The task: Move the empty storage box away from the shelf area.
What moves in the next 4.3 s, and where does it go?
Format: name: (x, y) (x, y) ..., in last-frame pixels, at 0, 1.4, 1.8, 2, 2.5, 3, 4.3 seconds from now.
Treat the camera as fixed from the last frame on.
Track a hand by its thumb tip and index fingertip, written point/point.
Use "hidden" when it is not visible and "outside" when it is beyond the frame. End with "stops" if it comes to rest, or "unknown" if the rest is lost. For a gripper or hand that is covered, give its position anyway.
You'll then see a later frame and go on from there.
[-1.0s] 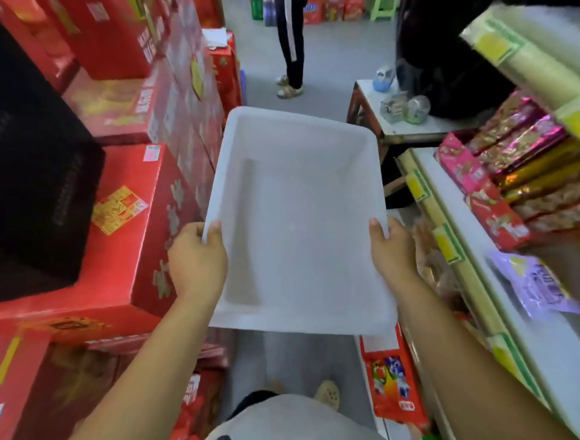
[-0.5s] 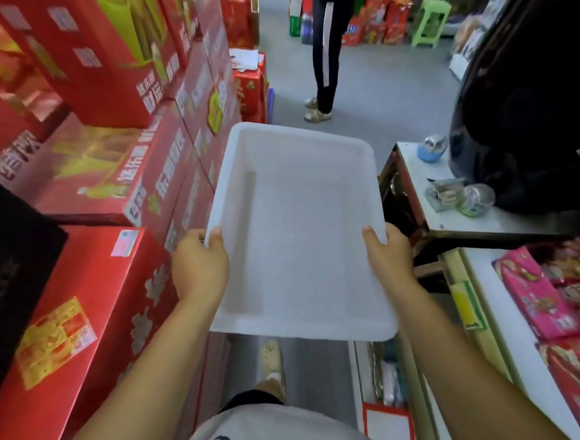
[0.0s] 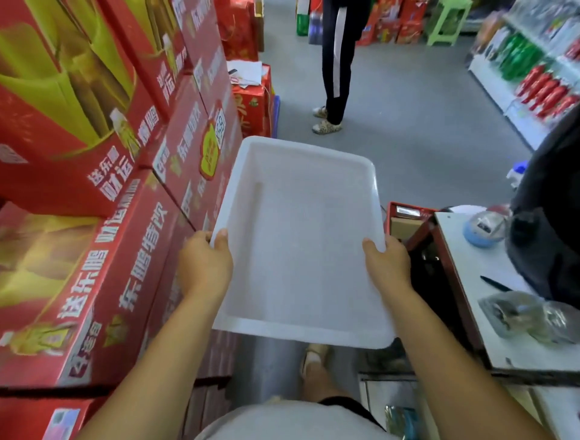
translucent white plastic storage box: (304, 242) (287, 66) (297, 33) (293, 33) (271, 21) (251, 25) (239, 50)
left hand: (217, 227)/(218, 244) (241, 59)/(241, 76) (258, 42)/(268, 47) (257, 38)/(266, 48) (239, 27)/(242, 36) (227, 29)/(229, 37) (231, 57)/(216, 61)
right hand: (366, 238)/(369, 237) (328, 73)/(326, 79) (332, 37)/(331, 42) (329, 37)/(329, 44) (306, 22)/(306, 27) (280, 28)/(280, 28) (260, 49)/(261, 48)

